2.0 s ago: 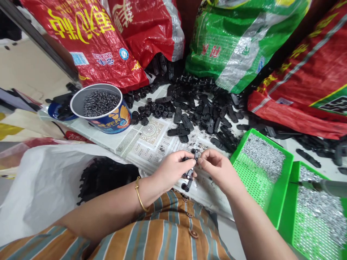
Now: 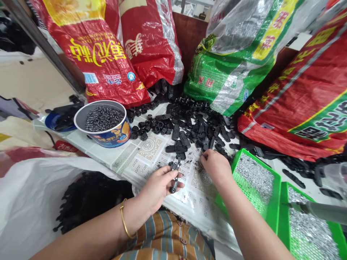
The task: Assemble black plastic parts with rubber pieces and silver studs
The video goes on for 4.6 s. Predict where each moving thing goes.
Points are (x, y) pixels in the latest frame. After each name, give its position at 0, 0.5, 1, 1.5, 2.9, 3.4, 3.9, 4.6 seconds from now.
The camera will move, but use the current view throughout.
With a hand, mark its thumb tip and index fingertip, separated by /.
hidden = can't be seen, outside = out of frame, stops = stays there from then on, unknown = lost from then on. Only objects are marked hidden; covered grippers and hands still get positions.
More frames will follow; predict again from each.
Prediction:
black plastic chassis with wheels: (175, 174) (184, 171) (181, 173) (184, 171) hidden hidden (216, 180) (205, 184)
small black wheel module: hidden hidden hidden hidden hidden hidden (179, 119) (187, 186)
left hand: (178, 172)/(176, 173) (191, 175)/(189, 171) (188, 176)/(186, 173) (186, 173)/(186, 170) (186, 172)/(187, 166) (177, 105)/(174, 103) (180, 123)/(184, 122) (201, 178)/(196, 175)
right hand: (203, 157)/(203, 159) (191, 177)/(196, 181) (191, 176)/(191, 181) (189, 177)/(193, 184) unknown

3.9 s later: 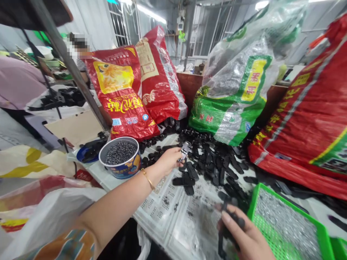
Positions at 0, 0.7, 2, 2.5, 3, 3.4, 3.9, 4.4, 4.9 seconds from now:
black plastic chassis with wheels: (227, 224) (215, 229) (209, 236) (205, 227) (206, 227) (206, 228) (205, 223) (205, 219) (206, 219)
small black wheel module: (184, 151) (195, 229) (199, 218) (199, 213) (200, 211) (199, 210) (198, 208) (195, 205) (196, 206)
left hand: (186, 155)/(189, 154) (208, 219)/(205, 215) (205, 234)/(205, 209) (205, 223)/(207, 211) (206, 221)/(207, 209) (205, 220)/(206, 209) (206, 229)/(206, 202) (203, 224)/(200, 194) (204, 224)/(199, 193)
right hand: (220, 211)/(216, 209) (209, 223)/(209, 225) (204, 218)/(204, 223) (203, 219)/(206, 220) (204, 218)/(207, 224) (204, 220)/(207, 224) (215, 230)/(213, 216) (202, 231)/(204, 229) (203, 233)/(207, 231)

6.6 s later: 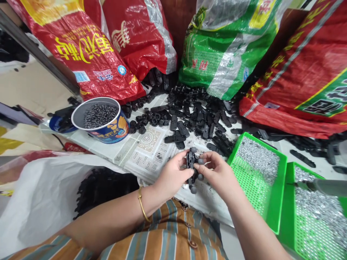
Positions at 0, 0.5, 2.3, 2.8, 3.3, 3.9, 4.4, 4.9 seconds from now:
black plastic chassis with wheels: (194, 170) (185, 168) (185, 156) (184, 156) (185, 154) (188, 151) (195, 154) (194, 156)
black plastic cover plate: hidden (220, 142) (190, 158) (189, 160) (188, 158) (190, 154) (196, 157) (196, 159)
left hand: (194, 171)/(192, 151) (188, 168)/(184, 153) (186, 154)/(180, 143) unknown
right hand: (194, 165)/(199, 159) (225, 142)/(225, 138) (199, 162)/(202, 163) (197, 164)/(201, 166) (194, 162)/(197, 167) (198, 157)/(196, 159) (206, 155)/(203, 155) (205, 158)/(205, 156)

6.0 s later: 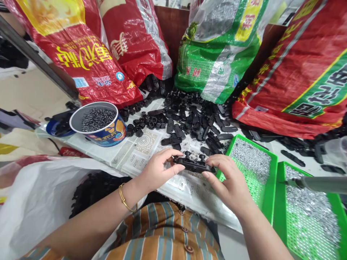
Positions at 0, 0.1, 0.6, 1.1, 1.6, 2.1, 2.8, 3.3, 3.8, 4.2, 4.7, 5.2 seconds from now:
black plastic chassis with wheels: (193, 162) (194, 163) (196, 167) (195, 171) (194, 171) (196, 171) (197, 174) (216, 190) (218, 190) (222, 187) stops
black plastic cover plate: (193, 166) (194, 167) (196, 171) (195, 174) (194, 174) (197, 174) (197, 178) (216, 192) (220, 190) (223, 186) stops
grey electric screwdriver: (324, 184) (324, 184) (324, 184) (324, 184) (324, 184) (324, 184) (324, 184) (324, 184) outside outside outside outside
left hand: (182, 167)/(183, 156) (182, 168)/(185, 163) (188, 171)/(187, 169) (186, 178)/(187, 171) (186, 176)/(184, 170) (187, 176)/(186, 171) (189, 179)/(185, 173) (214, 196)/(207, 199) (225, 184)/(218, 189) (228, 182)/(222, 186) stops
right hand: (205, 173)/(208, 169) (205, 173)/(208, 169) (208, 174)/(208, 168) (206, 177)/(206, 170) (203, 180)/(205, 171) (207, 178)/(209, 173) (207, 179)/(208, 179) (222, 193)/(223, 193) unknown

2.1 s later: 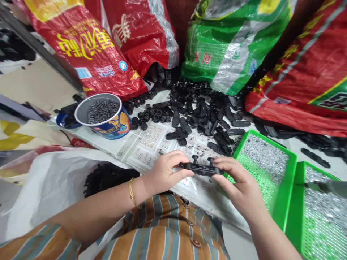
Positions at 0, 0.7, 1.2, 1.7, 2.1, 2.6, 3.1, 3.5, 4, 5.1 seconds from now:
black plastic chassis with wheels: (202, 168) (202, 171) (222, 189) (225, 189) (229, 186) (230, 185) (230, 184) (229, 184) (229, 184) (234, 187)
black plastic cover plate: (202, 171) (202, 175) (223, 191) (226, 188) (231, 185) (231, 184) (232, 184) (230, 184) (231, 185) (236, 187)
grey electric screwdriver: (333, 187) (333, 187) (333, 187) outside outside outside outside hidden hidden hidden
left hand: (191, 172)/(190, 168) (193, 176)/(190, 169) (219, 196)/(212, 197) (233, 184)/(225, 187) (236, 181)/(229, 184) (236, 180)/(231, 185) (236, 180)/(231, 185) (235, 180)/(230, 185) (235, 179)/(231, 185) (242, 187)/(237, 189)
right hand: (213, 175)/(215, 170) (213, 177)/(214, 176) (230, 193)/(231, 193) unknown

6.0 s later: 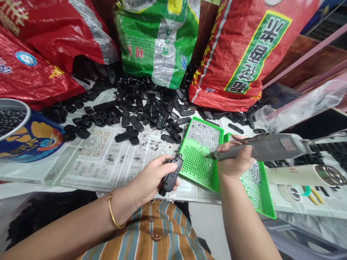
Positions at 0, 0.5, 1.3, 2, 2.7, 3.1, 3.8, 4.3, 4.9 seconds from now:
black plastic chassis with wheels: (171, 176) (171, 175) (173, 175) (174, 161) (176, 147) (169, 152) (169, 153) (171, 156) (171, 157)
black plastic cover plate: (172, 176) (172, 177) (174, 177) (175, 162) (177, 147) (171, 152) (170, 153) (172, 156) (173, 157)
grey electric screwdriver: (261, 148) (258, 160) (241, 161) (230, 136) (255, 137) (243, 131) (235, 130) (233, 149) (224, 147)
left hand: (179, 166)/(177, 163) (178, 166)/(174, 162) (180, 168)/(176, 164) (180, 152)/(176, 147) (169, 158)/(169, 158) (163, 159)/(162, 161) (162, 161)/(161, 162) (166, 162)/(165, 162) (167, 164)/(166, 164)
right hand: (252, 148)/(237, 139) (295, 166)/(238, 141) (246, 164)/(213, 158) (198, 143)/(201, 146) (224, 133)/(223, 130) (231, 127)/(219, 125) (223, 127)/(213, 126) (274, 144)/(224, 131) (243, 144)/(208, 135)

